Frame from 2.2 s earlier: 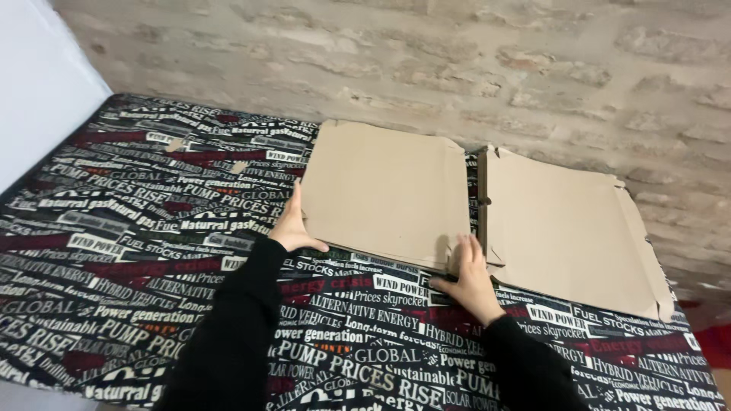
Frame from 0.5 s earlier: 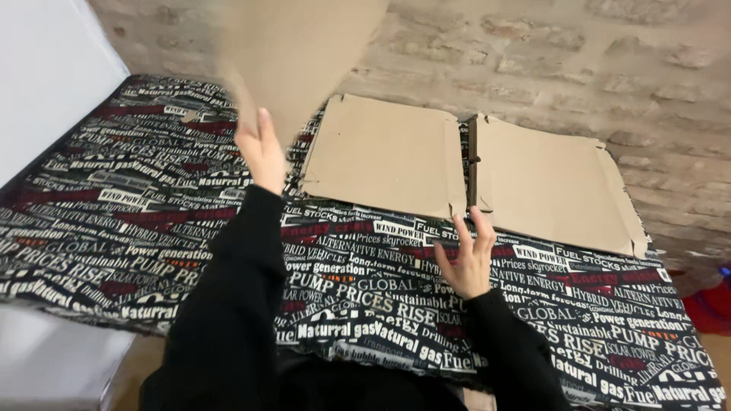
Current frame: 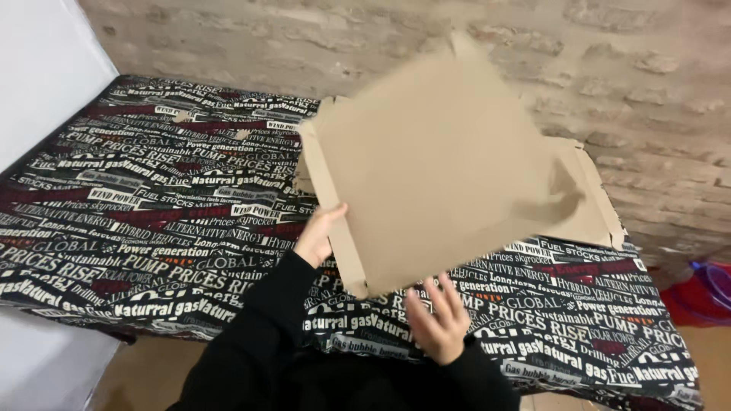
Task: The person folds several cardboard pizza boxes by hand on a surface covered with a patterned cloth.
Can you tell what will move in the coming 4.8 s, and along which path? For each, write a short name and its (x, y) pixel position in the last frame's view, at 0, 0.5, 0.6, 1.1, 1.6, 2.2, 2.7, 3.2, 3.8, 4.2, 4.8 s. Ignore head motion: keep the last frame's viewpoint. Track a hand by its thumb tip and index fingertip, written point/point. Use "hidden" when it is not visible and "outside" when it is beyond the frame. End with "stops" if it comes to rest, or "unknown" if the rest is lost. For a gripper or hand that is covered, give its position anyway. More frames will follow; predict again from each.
brown cardboard pizza box base: (432, 171) (413, 228) (413, 225) (409, 223) (416, 224) (409, 237) (427, 248) (422, 244) (413, 228) (434, 246) (436, 260)
left hand: (347, 204)/(351, 208) (330, 271)/(340, 255) (333, 308)/(351, 288) (339, 300)/(340, 299) (352, 290)/(357, 289) (349, 300)/(324, 249) (372, 324)/(386, 308) (352, 307)/(354, 307) (345, 287)/(344, 288) (337, 268)/(332, 263) (374, 321)/(389, 318)
right hand: (408, 295)/(410, 291) (388, 299)/(388, 294) (380, 297)/(383, 292) (367, 282)/(372, 286) (450, 299)/(449, 298) (461, 334)/(462, 337) (376, 324)/(374, 329) (376, 307)/(375, 310) (447, 308)/(447, 295) (438, 326)/(435, 318) (381, 328)/(378, 327)

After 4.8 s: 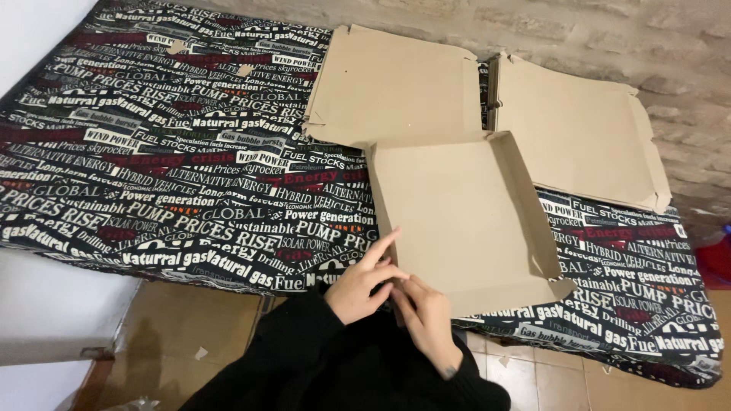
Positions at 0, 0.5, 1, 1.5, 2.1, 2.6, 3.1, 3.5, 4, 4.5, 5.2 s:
brown cardboard pizza box base: (459, 223) (437, 205) (432, 189) (440, 185) (435, 211) (416, 196) (415, 186) (404, 186) (377, 196) (168, 110) (172, 88)
left hand: (388, 283)/(404, 282) (348, 248)/(352, 251) (359, 253)/(359, 253) (364, 247)/(363, 244) (381, 299)/(389, 281) (348, 278)/(355, 269) (358, 256)/(350, 259) (334, 245)/(324, 248) (302, 263)/(293, 257) (189, 189)/(174, 189) (229, 173)/(197, 141)
right hand: (395, 291)/(391, 288) (380, 298)/(390, 273) (397, 268)/(399, 263) (490, 274)/(491, 272) (390, 291)/(389, 288) (392, 273)/(395, 271) (374, 264)/(375, 266) (416, 267)/(419, 259) (421, 291)/(434, 284) (492, 271)/(513, 246) (533, 204)/(550, 191)

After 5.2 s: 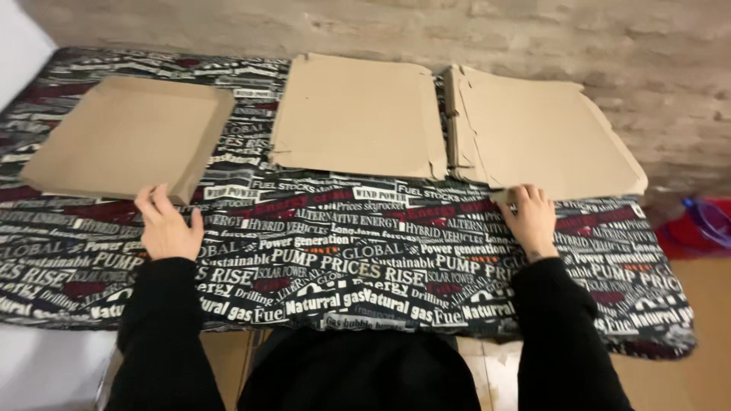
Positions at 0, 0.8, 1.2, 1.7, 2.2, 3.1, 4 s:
brown cardboard pizza box base: (131, 137) (131, 137) (131, 137) (197, 116) (334, 121) (325, 114) (325, 114)
brown cardboard pizza box lid: (546, 135) (546, 135) (547, 135) (540, 133) (613, 130) (431, 264) (396, 241)
left hand: (198, 214)/(161, 187) (292, 280)/(273, 255) (185, 225)/(172, 189) (262, 174)/(262, 172) (392, 182)/(397, 183) (327, 297)/(350, 269) (314, 315)/(313, 310)
right hand: (499, 207)/(513, 192) (556, 207)/(569, 208) (542, 195)/(539, 190) (552, 168)/(549, 177) (619, 155)/(646, 174) (463, 359)/(441, 340) (372, 314)/(377, 318)

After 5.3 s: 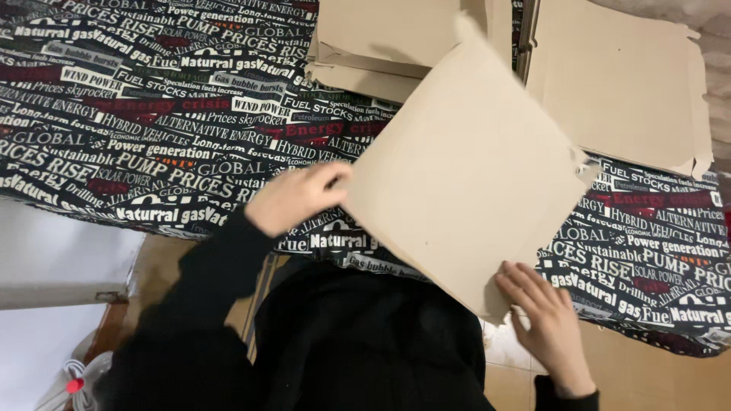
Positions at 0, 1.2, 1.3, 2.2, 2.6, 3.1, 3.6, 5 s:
brown cardboard pizza box lid: (468, 177) (457, 174) (453, 170) (455, 161) (457, 160) (455, 158) (456, 159) (507, 149)
left hand: (342, 193)/(349, 172) (341, 217)/(346, 226) (338, 191)/(347, 201) (345, 208)/(346, 207) (346, 207)/(337, 203) (348, 210)/(334, 204) (349, 209)/(335, 205) (343, 127)/(358, 134)
right hand: (512, 309)/(499, 276) (382, 260)/(372, 252) (394, 244)/(386, 238) (406, 232)/(407, 235) (403, 232)/(404, 234) (370, 213)/(370, 216) (373, 214)/(375, 219) (445, 295)/(448, 298)

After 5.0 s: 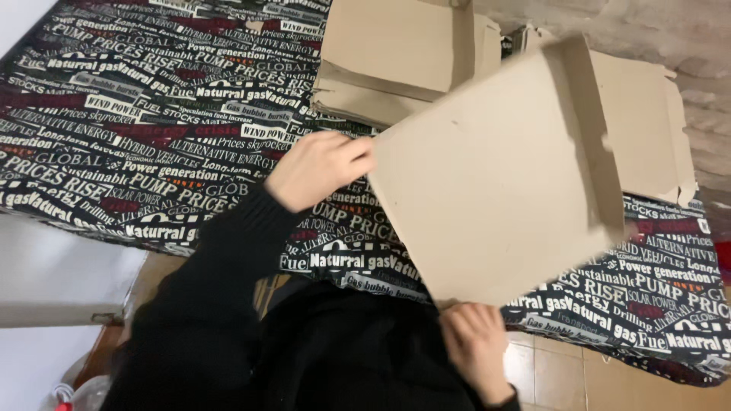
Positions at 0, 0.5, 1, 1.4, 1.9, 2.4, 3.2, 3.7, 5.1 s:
brown cardboard pizza box lid: (497, 177) (476, 194) (468, 183) (463, 179) (465, 177) (473, 179) stops
left hand: (346, 155)/(359, 162) (393, 145)/(394, 150) (370, 250)/(374, 242) (362, 233)/(367, 241) (377, 232)/(375, 234) (386, 239)/(386, 243) (372, 232)/(380, 238) (353, 225)/(374, 230) (375, 239)/(369, 228)
right hand: (442, 317)/(445, 321) (381, 246)/(388, 251) (370, 260)/(383, 246) (404, 250)/(401, 248) (427, 257)/(430, 249) (579, 246)/(583, 240) (571, 218)/(564, 216) (567, 229)/(556, 217) (557, 235)/(546, 223)

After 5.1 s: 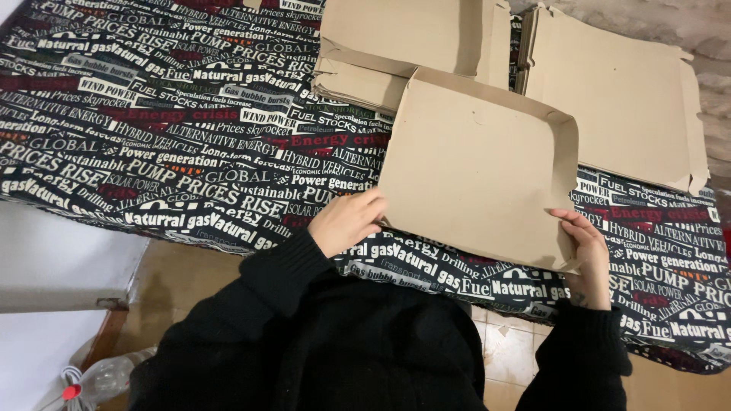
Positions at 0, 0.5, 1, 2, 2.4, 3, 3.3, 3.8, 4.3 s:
brown cardboard pizza box base: (402, 27) (402, 27) (402, 27) (402, 27) (402, 27) (402, 27) (402, 27) (394, 40) (416, 151)
brown cardboard pizza box lid: (480, 169) (512, 201) (490, 168) (487, 169) (488, 170) (521, 188) (545, 200) (692, 153) (649, 61)
left hand: (379, 229)/(373, 218) (380, 139)/(390, 137) (388, 198)/(398, 197) (393, 210)/(384, 209) (398, 227)/(395, 220) (405, 257)/(414, 263) (378, 69)/(388, 25) (326, 108)/(319, 113) (331, 213)/(327, 221)
right hand: (565, 227)/(553, 214) (568, 322)/(552, 300) (437, 246)/(441, 232) (436, 237)/(433, 234) (430, 238)/(425, 237) (513, 256)/(496, 238) (546, 259)/(547, 245) (660, 229)/(716, 212) (581, 136)/(606, 126)

